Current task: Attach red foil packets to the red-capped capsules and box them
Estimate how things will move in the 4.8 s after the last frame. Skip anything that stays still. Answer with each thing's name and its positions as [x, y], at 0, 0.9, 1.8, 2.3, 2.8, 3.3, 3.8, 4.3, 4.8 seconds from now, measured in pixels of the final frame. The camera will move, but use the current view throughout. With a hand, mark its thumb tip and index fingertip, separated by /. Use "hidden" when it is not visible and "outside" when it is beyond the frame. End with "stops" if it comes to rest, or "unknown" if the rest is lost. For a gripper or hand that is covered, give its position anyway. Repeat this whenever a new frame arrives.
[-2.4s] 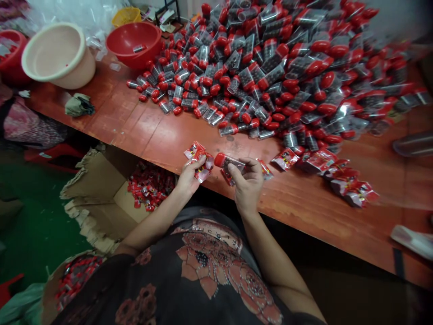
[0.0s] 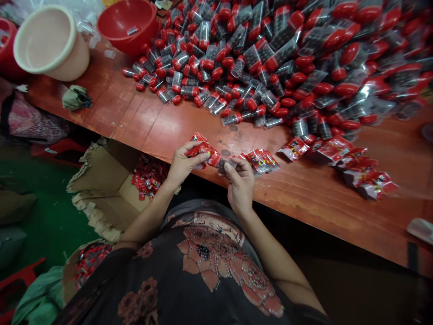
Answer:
stack of red foil packets: [200, 153] [200, 156] [197, 159] [197, 162] [199, 163] [201, 165] [215, 176] stops
red-capped clear capsule: [221, 162] [219, 160] [216, 162] [214, 165] [215, 163] [218, 165] [230, 174] [230, 176] hidden
bunch of foil-sleeved capsules: [259, 162] [259, 162] [259, 162] [259, 162] [259, 162] [259, 162] [259, 162] [259, 162] [231, 166]
left hand: [210, 156]/[205, 145] [214, 162]/[208, 153] [209, 160]/[205, 155] [209, 160]/[205, 156] [212, 164]/[206, 155] [215, 166]/[211, 156] [230, 176]/[225, 167] [230, 174]/[224, 169] [230, 175]/[229, 164]
right hand: [227, 164]/[232, 160] [222, 166]/[229, 163] [222, 169]/[223, 158] [218, 168]/[218, 160] [217, 171]/[220, 164] [219, 174]/[221, 162] [229, 181]/[233, 180] [240, 182]/[247, 175] [227, 174]/[241, 151]

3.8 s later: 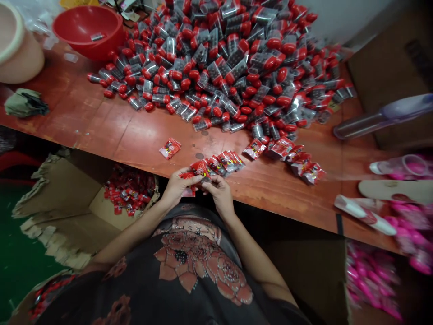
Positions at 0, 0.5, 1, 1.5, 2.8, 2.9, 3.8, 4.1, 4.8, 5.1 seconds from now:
stack of red foil packets: [189, 179] [189, 182] [190, 181] [130, 204] [159, 165] [171, 160] [179, 160] [186, 159] stops
bunch of foil-sleeved capsules: [225, 163] [225, 163] [203, 168] [124, 194] hidden hidden hidden hidden hidden hidden
red-capped clear capsule: [202, 125] [202, 125] [202, 125] [202, 125] [202, 125] [202, 125] [207, 145] [203, 161] [206, 166] [207, 165]
left hand: [202, 177]/[199, 170] [202, 176]/[198, 172] [204, 176]/[202, 166] [135, 200]/[136, 188] [166, 161]/[167, 159] [181, 159]/[178, 158] [184, 146]/[181, 152] [190, 147]/[187, 151] [193, 148]/[190, 151] [196, 151]/[192, 153]
right hand: [203, 182]/[207, 181] [213, 182]/[218, 175] [202, 176]/[212, 154] [136, 203]/[131, 183] [172, 165]/[173, 170] [186, 161]/[186, 168] [202, 149]/[206, 135] [203, 166]/[200, 156] [203, 169]/[202, 161] [204, 168]/[205, 160]

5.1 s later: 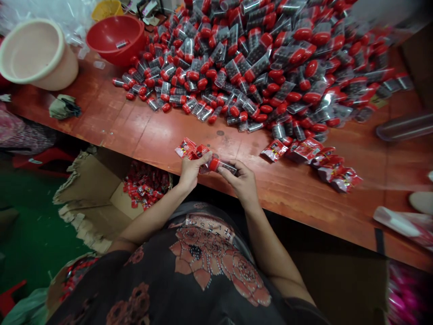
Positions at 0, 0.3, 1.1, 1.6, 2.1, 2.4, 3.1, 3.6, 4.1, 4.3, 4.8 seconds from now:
stack of red foil packets: [202, 156] [202, 158] [204, 158] [205, 165] [209, 176] [211, 179] [211, 182] [208, 188] [206, 186] [210, 190] [212, 191]
left hand: [212, 151]/[207, 154] [213, 155]/[208, 155] [220, 166]/[216, 161] [220, 162]/[216, 158] [215, 161]/[214, 160] [212, 162]/[213, 166] [220, 171]/[215, 165] [220, 172]/[215, 166] [215, 168]/[208, 162] [218, 171]/[211, 165] [221, 175]/[215, 169]
right hand: [219, 169]/[220, 161] [222, 167]/[222, 160] [221, 172]/[224, 161] [226, 174]/[230, 161] [229, 177]/[234, 163] [228, 173]/[227, 162] [224, 178]/[227, 167] [222, 179]/[225, 168] stops

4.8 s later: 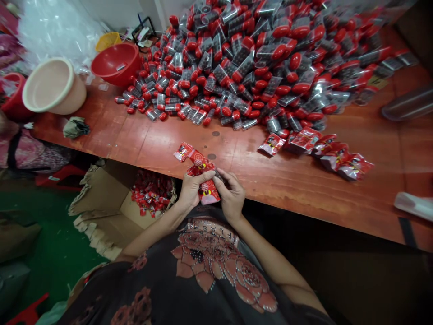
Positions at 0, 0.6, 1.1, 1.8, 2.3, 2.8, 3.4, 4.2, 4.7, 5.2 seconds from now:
stack of red foil packets: [208, 190] [209, 189] [203, 188] [208, 189] [205, 186] [202, 168] [179, 152] [187, 156] [193, 156] [191, 154]
red-capped clear capsule: [210, 169] [213, 161] [209, 164] [209, 165] [222, 164] [234, 158] stops
red-capped clear capsule: hidden hidden hidden hidden hidden hidden hidden [203, 156] [209, 159] [211, 161]
left hand: [214, 172]/[210, 168] [215, 170]/[211, 165] [212, 168]/[208, 165] [214, 172]/[210, 168] [210, 167]/[212, 168] [208, 164]/[205, 156] [185, 145]/[183, 146] [191, 146]/[187, 146] [198, 148]/[193, 148] [202, 151]/[196, 147]
right hand: [215, 178]/[217, 168] [220, 175]/[221, 167] [214, 178]/[219, 160] [215, 176]/[216, 163] [229, 169]/[228, 163] [222, 171]/[225, 159] [206, 131]/[202, 129] [201, 160]/[205, 147] [206, 162]/[206, 151] [209, 162]/[210, 155]

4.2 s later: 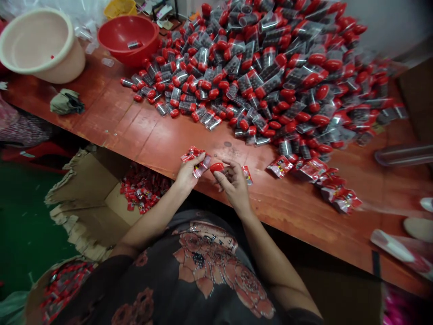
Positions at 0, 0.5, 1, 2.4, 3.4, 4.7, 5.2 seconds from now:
stack of red foil packets: [200, 163] [207, 166] [209, 166] [209, 167] [205, 168] [202, 168] [207, 171]
red-capped clear capsule: [219, 169] [226, 174] [228, 176] [231, 178] [231, 183] stops
left hand: [205, 154]/[201, 153] [215, 159]/[209, 157] [223, 166]/[214, 158] [229, 175]/[219, 169] [223, 177]/[214, 160] [219, 170]/[211, 166] [222, 174]/[214, 168]
right hand: [217, 173]/[222, 159] [222, 176]/[223, 164] [227, 177]/[227, 170] [232, 182]/[235, 170] [226, 187]/[230, 176] stops

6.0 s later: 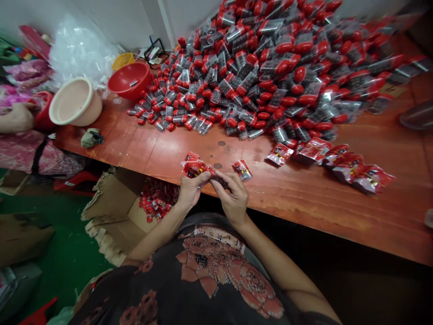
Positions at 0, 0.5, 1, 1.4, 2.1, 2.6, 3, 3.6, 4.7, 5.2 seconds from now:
red-capped clear capsule: [216, 178] [215, 177] [215, 177] [217, 180] [216, 182] [218, 181] [216, 180] [215, 178] [213, 171] [207, 178]
left hand: [210, 172]/[203, 165] [205, 165]/[202, 164] [205, 164]/[202, 162] [207, 167]/[201, 165] [206, 168]/[200, 166] [206, 171]/[200, 168] [207, 172]/[203, 166] [213, 177]/[206, 172] [207, 171]/[204, 166] [207, 174]/[203, 171]
right hand: [216, 182]/[215, 170] [214, 183]/[213, 171] [215, 183]/[215, 171] [218, 182]/[217, 172] [214, 184]/[212, 176] [217, 182]/[217, 175] [217, 181]/[216, 172] [214, 184]/[216, 171] [213, 187]/[210, 178] [210, 189]/[212, 187]

